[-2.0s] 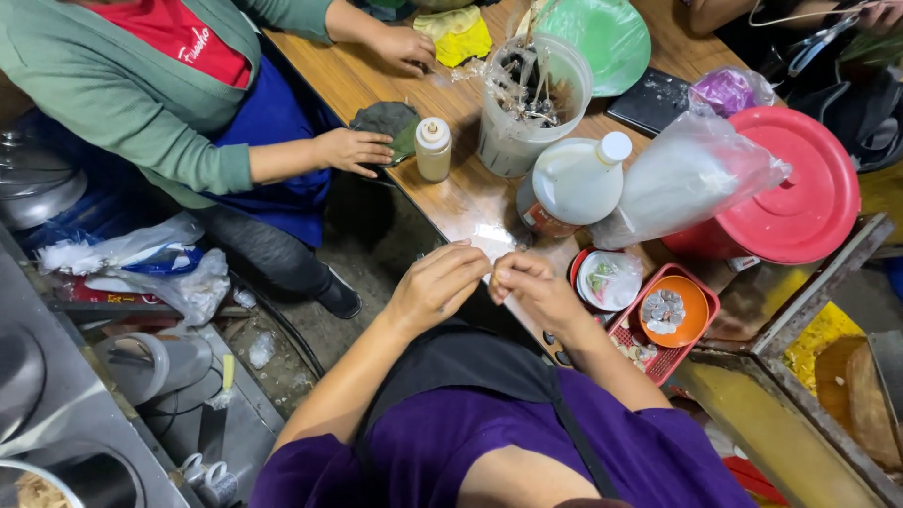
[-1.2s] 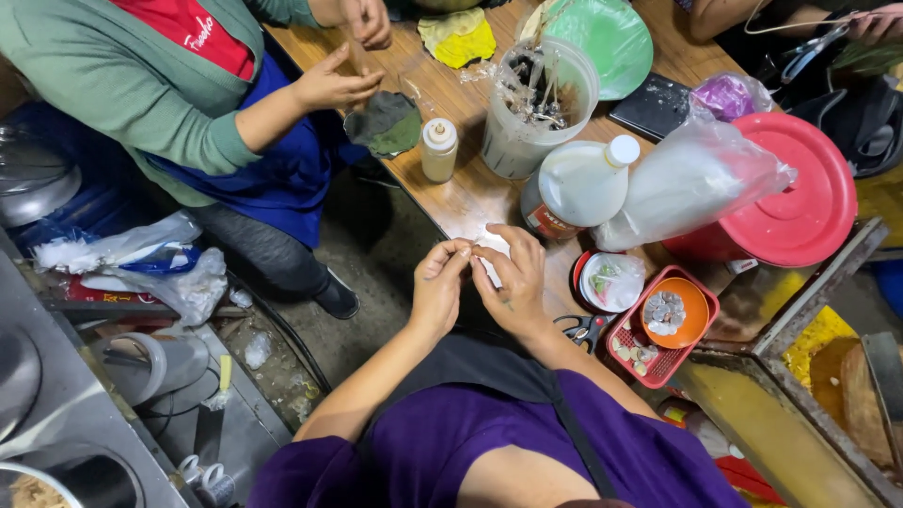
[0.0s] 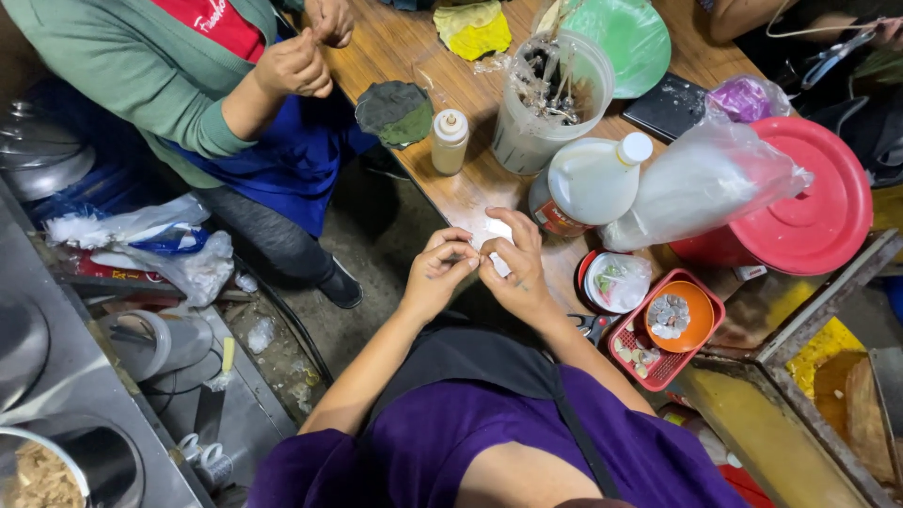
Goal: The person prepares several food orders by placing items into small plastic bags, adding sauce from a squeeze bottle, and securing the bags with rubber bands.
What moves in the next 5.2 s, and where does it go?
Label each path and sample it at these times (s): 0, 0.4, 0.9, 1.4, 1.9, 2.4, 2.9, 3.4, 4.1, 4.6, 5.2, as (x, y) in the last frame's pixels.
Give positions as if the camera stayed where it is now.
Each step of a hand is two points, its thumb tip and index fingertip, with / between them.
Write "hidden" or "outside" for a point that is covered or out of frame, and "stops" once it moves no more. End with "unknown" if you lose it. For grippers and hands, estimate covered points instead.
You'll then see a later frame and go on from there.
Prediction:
small plastic bag of dark sauce: (477, 258) (486, 275) (476, 251) (475, 257) (467, 255) (473, 249) (521, 250) (555, 252) (552, 249) (561, 242) (559, 267)
left hand: (476, 263)/(476, 257) (482, 267)/(486, 264) (476, 262)/(479, 254) (476, 265)/(478, 258) (462, 257)/(463, 256) (469, 260)/(467, 258) (512, 256)/(512, 254) (542, 257)/(542, 252) (536, 259)/(543, 252) (562, 260)/(567, 260) (558, 264)/(565, 265)
right hand: (484, 256)/(486, 257) (488, 264)/(490, 260) (482, 260)/(485, 256) (480, 261)/(482, 260) (472, 262)/(471, 259) (477, 263)/(478, 260) (528, 262)/(526, 262) (566, 266)/(565, 260) (571, 255)/(567, 254) (602, 255)/(594, 260) (611, 243)/(606, 248)

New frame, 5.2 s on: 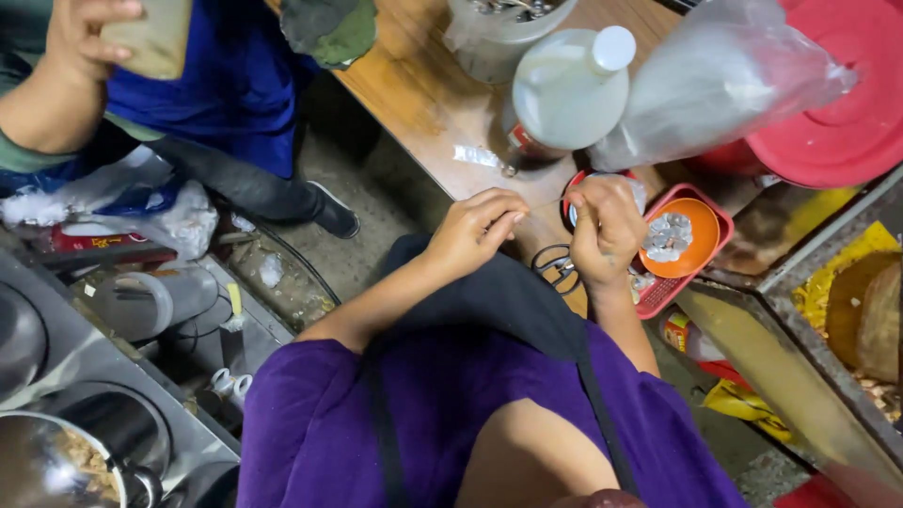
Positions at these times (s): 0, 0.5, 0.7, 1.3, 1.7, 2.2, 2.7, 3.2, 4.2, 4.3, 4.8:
small plastic bag of dark sauce: (519, 214) (491, 193) (451, 163) outside outside outside hidden hidden hidden hidden hidden
left hand: (518, 212)/(526, 211) (491, 201)/(499, 184) (463, 170)/(466, 151) outside outside outside outside outside outside outside outside
right hand: (571, 190)/(567, 194) (544, 175)/(542, 174) (578, 188)/(574, 176) (598, 243)/(590, 238) (605, 258)/(599, 252) (611, 259)/(603, 252) (624, 258)/(618, 253) (621, 248)/(615, 243) (615, 258)/(610, 253) (615, 257)/(611, 253) (623, 265)/(617, 262)

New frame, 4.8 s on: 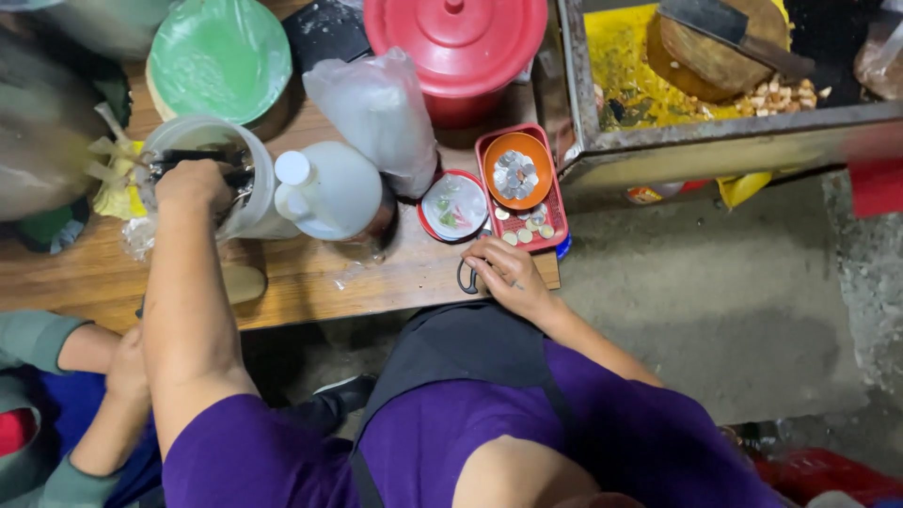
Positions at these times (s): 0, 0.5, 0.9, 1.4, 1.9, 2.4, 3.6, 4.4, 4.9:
left hand: (220, 191)/(232, 173) (195, 198)/(209, 185) (237, 197)/(227, 174) (181, 170)/(144, 163) (178, 214)/(155, 221) (300, 322)/(286, 303) (428, 316)/(420, 300) (424, 306)/(420, 292) (201, 326)/(207, 323)
right hand: (469, 260)/(465, 261) (467, 263)/(463, 263) (465, 266)/(461, 265) (470, 268)/(466, 266) (466, 273)/(461, 267) (497, 155)/(492, 157) (564, 89)/(575, 56) (554, 96)/(567, 58) (552, 94)/(568, 55)

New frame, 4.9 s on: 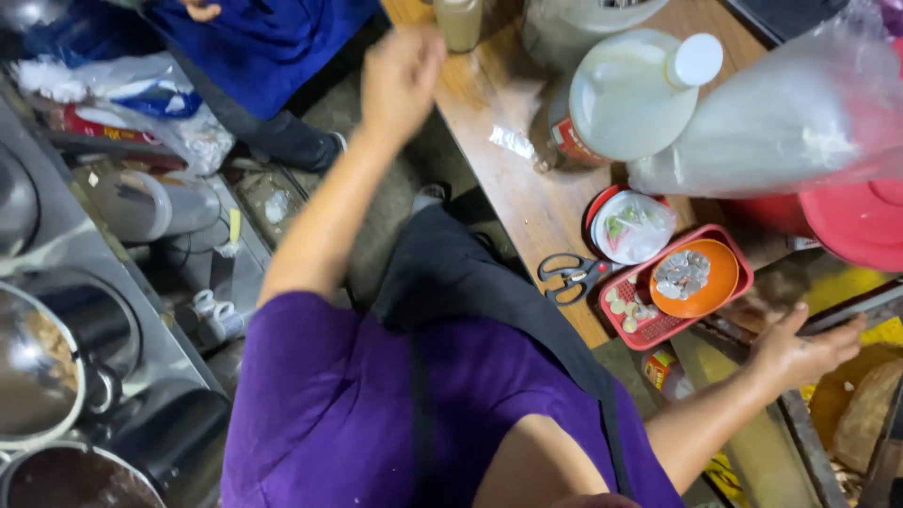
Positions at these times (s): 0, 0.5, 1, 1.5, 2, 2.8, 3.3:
small empty clear plastic bag: hidden hidden hidden outside (414, 90) (368, 268) (320, 332)
left hand: (436, 43)/(439, 46) outside outside outside (377, 113)/(402, 87) (342, 312)/(351, 306) (344, 342)/(339, 332)
right hand: (807, 306)/(870, 315) (776, 277)/(783, 272) (629, 94)/(634, 82) (458, 85)/(462, 78) (468, 82)/(428, 73) (410, 194)/(412, 198) (273, 307)/(261, 278)

